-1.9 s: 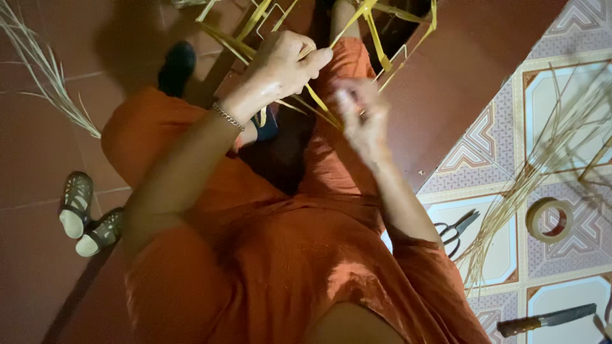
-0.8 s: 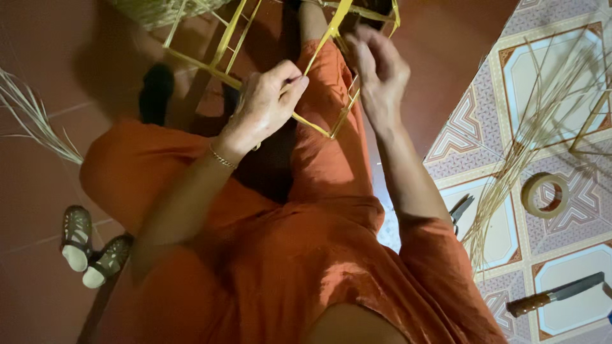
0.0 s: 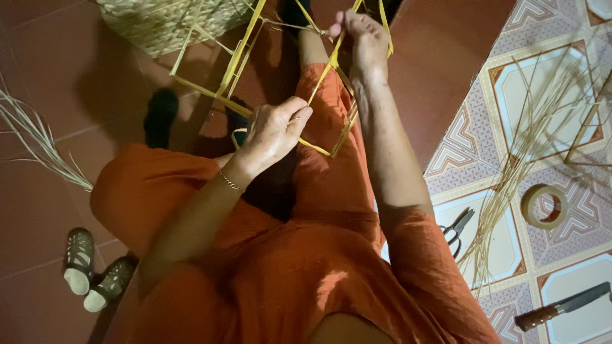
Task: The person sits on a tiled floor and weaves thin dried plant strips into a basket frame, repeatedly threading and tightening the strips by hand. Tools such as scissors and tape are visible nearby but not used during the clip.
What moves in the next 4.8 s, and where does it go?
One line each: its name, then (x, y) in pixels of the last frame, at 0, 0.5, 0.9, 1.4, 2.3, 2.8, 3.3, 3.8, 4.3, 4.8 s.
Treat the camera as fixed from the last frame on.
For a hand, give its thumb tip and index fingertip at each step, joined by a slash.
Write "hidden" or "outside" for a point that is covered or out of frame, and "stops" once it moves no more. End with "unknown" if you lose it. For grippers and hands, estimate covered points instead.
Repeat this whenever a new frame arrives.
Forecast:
yellow wire basket frame: (287, 57) (286, 56) (283, 59) (278, 61) (392, 98) (419, 106) (424, 103) stops
tan dried plant strip: (235, 136) (235, 137) (236, 138) (247, 133) (266, 125) (267, 133) (311, 135) (357, 138) (336, 125) (327, 115)
left hand: (310, 109)/(305, 111) (311, 113)/(305, 114) (311, 111)/(305, 115) (299, 97)/(304, 106) (267, 64)/(270, 65) (289, 67)/(281, 56) (302, 67)/(289, 59) (363, 126)/(369, 116) (350, 119)/(337, 116) (344, 118)/(333, 115)
right hand: (351, 13)/(340, 14) outside outside (328, 54)/(329, 52) (517, 83)/(510, 86) unknown

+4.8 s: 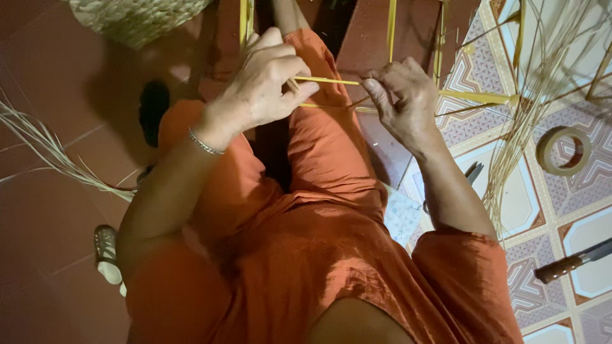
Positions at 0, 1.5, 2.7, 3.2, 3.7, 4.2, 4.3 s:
yellow wire basket frame: (387, 50) (415, 34) (463, 26) stops
tan dried plant strip: (292, 85) (290, 110) hidden (331, 36) (398, 99) (391, 125) (388, 135)
left hand: (311, 85)/(299, 83) (297, 86)/(289, 82) unknown
right hand: (364, 82)/(370, 77) (390, 74)/(409, 84) (464, 23)/outside (343, 54)/(319, 59) outside (473, 19)/(460, 12) (442, 32)/(428, 32)

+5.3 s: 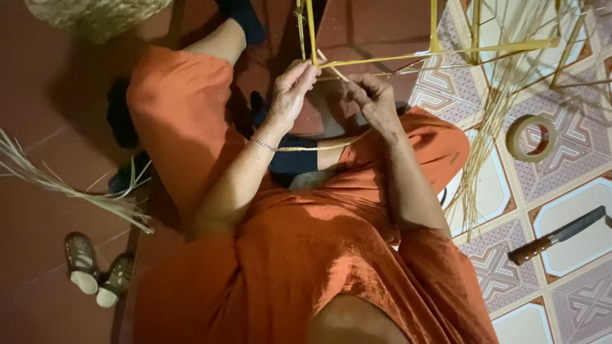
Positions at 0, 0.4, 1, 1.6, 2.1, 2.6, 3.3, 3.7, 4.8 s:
yellow wire basket frame: (430, 29) (432, 35) (434, 36) (436, 37) (441, 39) (441, 43) (460, 44) (441, 43) (420, 47)
tan dried plant strip: (337, 146) (333, 148) (324, 150) (328, 143) (354, 36) (341, 34) (387, 39) (354, 28) (381, 60)
left hand: (309, 67)/(318, 63) (308, 68)/(312, 58) (309, 72)/(310, 65) (310, 69)/(315, 64) (322, 74)/(323, 67) (324, 71)/(323, 73) (324, 79)/(327, 66) (328, 77)/(326, 75) (330, 76)/(328, 74)
right hand: (350, 85)/(346, 86) (342, 82)/(337, 80) (336, 82)/(331, 82) (348, 89)/(343, 91) outside (352, 90)/(349, 84) unknown

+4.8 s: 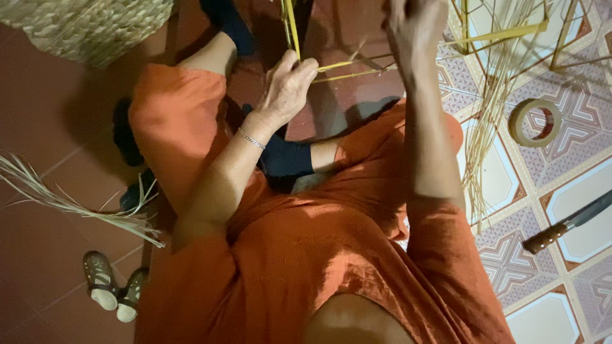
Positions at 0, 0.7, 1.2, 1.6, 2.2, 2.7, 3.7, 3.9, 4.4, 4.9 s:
yellow wire basket frame: (382, 33) (440, 37) (426, 30) (445, 31) (441, 28) (441, 5) stops
tan dried plant strip: (359, 50) (347, 40) (340, 42) (347, 47) (341, 48) (335, 48) stops
long pale plant strip: hidden hidden hidden hidden hidden (389, 67) (296, 38) (309, 11) (298, 11) outside
left hand: (314, 71)/(312, 70) (320, 70)/(326, 58) (317, 66)/(318, 66) (325, 70)/(325, 70) (326, 75)/(327, 57) (393, 59)/(398, 59) (186, 1)/outside outside outside outside
right hand: outside/(400, 1) (325, 79)/(328, 83) (481, 98)/(496, 94) (489, 124)/(493, 128) (489, 97)/(492, 98) (449, 122)/(460, 114) (446, 25)/(442, 10) outside (426, 6)/(429, 1) (376, 48)/(370, 58)

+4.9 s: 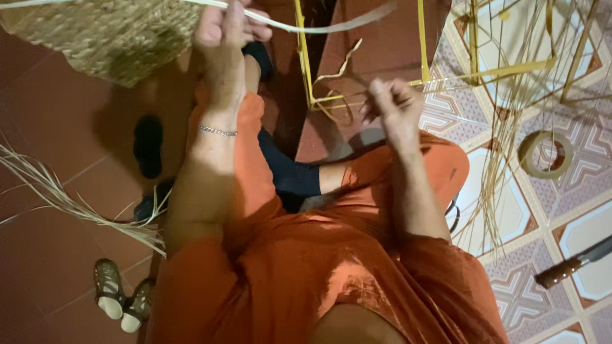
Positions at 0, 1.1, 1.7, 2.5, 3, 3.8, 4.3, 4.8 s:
yellow wire basket frame: (421, 46) (413, 64) (412, 62) (413, 59) (433, 61) (414, 65) (414, 64) (410, 58)
tan dried plant strip: (330, 76) (337, 84) (333, 78) (336, 95) (377, 61) (331, 110) (335, 69) (357, 124)
long pale plant strip: (244, 13) (323, 60) (320, 64) (320, 62) (324, 68) (325, 66) (322, 66) (318, 59)
left hand: (233, 6)/(248, 5) (328, 68)/(321, 77) (320, 79)/(320, 72) (324, 86)/(323, 80) (327, 93)/(327, 84) (327, 89)/(332, 86) (324, 89)/(325, 86) (320, 88)/(328, 77)
right hand: (375, 83)/(371, 92) (354, 95)/(355, 97) (357, 83)/(357, 87) (356, 101)/(367, 105) (371, 9)/(366, 33) (327, 120)/(329, 109) (321, 114)/(331, 116) (360, 101)/(355, 113)

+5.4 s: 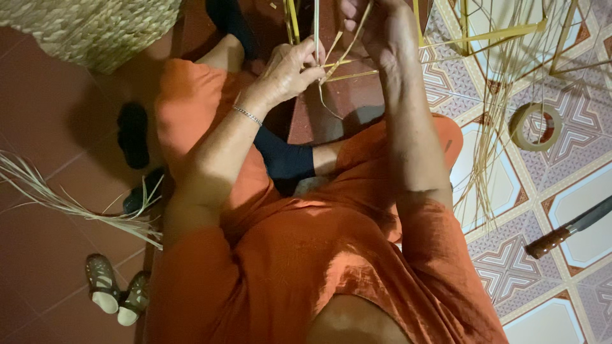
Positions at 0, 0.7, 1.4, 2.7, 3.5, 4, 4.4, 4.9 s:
yellow wire basket frame: (419, 27) (405, 29) (415, 25) (434, 28) (415, 24) (417, 36) (403, 33) (409, 33)
tan dried plant strip: (352, 40) (330, 69) (342, 83) (371, 54) (346, 27) (354, 49) (367, 51) (373, 56)
long pale plant strip: (317, 33) (322, 35) (319, 35) (321, 38) (313, 23) (315, 26) (316, 21) (319, 19)
left hand: (325, 69)/(321, 59) (322, 67)/(324, 62) (316, 65)/(321, 50) (323, 66)/(322, 50) (327, 64)/(331, 61) (333, 66)/(333, 66) (332, 64)/(331, 67) (337, 70)/(334, 70)
right hand: outside outside (371, 40)/(360, 55) (390, 11)/(375, 27) (387, 31)/(375, 42) (341, 85)/(348, 89) (452, 78)/(451, 77) (498, 125)/(492, 127)

